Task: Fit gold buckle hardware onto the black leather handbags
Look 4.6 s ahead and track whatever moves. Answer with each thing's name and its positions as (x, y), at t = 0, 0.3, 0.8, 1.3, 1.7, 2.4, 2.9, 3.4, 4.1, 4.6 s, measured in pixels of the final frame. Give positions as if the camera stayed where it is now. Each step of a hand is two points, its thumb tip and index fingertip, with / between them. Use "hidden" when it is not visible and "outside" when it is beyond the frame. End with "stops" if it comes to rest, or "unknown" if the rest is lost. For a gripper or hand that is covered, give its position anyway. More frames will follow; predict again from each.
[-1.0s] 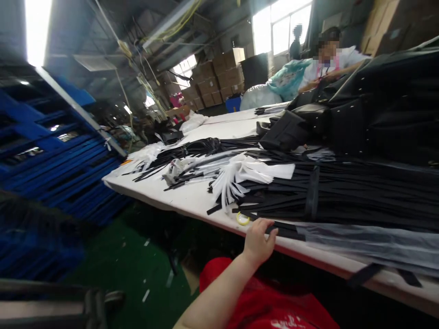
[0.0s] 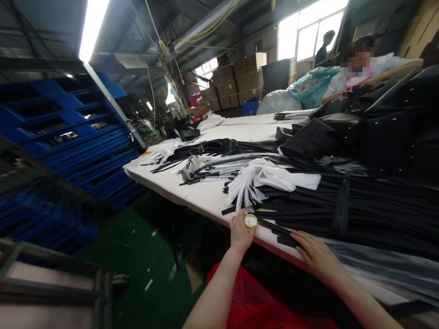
translucent plastic sleeve: hidden hidden hidden hidden (233, 172) (199, 195) (166, 216) (265, 255) (315, 276) (314, 293)
left hand: (253, 227)/(245, 212) (249, 227)/(245, 215) (258, 221)/(256, 210) (258, 180)/(260, 180) (220, 155)/(220, 156) unknown
right hand: (298, 248)/(291, 236) (300, 252)/(293, 238) (300, 252)/(292, 237) (299, 250)/(291, 237) (298, 248)/(291, 237) (239, 192)/(238, 196) (248, 178)/(249, 177) (265, 265)/(260, 266) (318, 296)/(324, 320) (314, 288)/(305, 287)

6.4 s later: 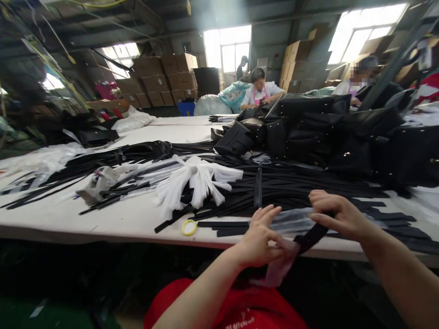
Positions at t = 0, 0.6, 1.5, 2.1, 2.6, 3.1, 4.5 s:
translucent plastic sleeve: (280, 265) (289, 272) (249, 269) (248, 268) (255, 279) (257, 269) (255, 263)
black leather strap: (312, 237) (304, 244) (287, 228) (286, 229) (287, 229) (289, 227) (292, 229)
left hand: (287, 257)/(287, 254) (299, 284)/(289, 278) (258, 276)/(247, 270) (257, 274)/(249, 270) (258, 269)/(259, 276) (262, 266)/(262, 269) (261, 267)/(255, 270)
right hand: (310, 213)/(328, 224) (297, 223)/(314, 232) (297, 217)/(287, 219) (294, 216)/(286, 220) (293, 214)/(285, 219) (297, 211)/(289, 215) (305, 211)/(297, 215)

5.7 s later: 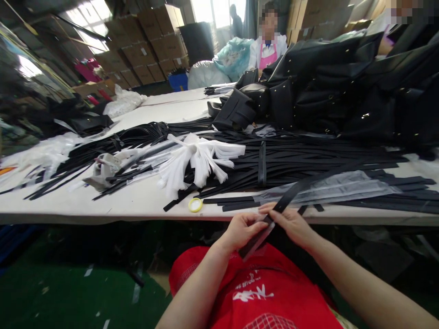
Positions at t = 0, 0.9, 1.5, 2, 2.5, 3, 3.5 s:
translucent plastic sleeve: (257, 241) (264, 218) (267, 209) (289, 207) (328, 187) (311, 190) (311, 190)
black leather strap: (288, 197) (288, 198) (275, 201) (308, 189) (340, 185) (310, 192) (310, 192)
left hand: (268, 226)/(267, 232) (266, 207)/(266, 220) (274, 193)/(272, 208) (279, 234)/(273, 234) (255, 207)/(253, 204) (226, 209)/(226, 202) (196, 216)/(195, 205)
right hand: (275, 209)/(266, 210) (294, 185)/(282, 186) (278, 186)/(261, 188) (325, 169)/(308, 182) (419, 154)/(407, 164) (340, 200)/(346, 189) (302, 211)/(300, 206)

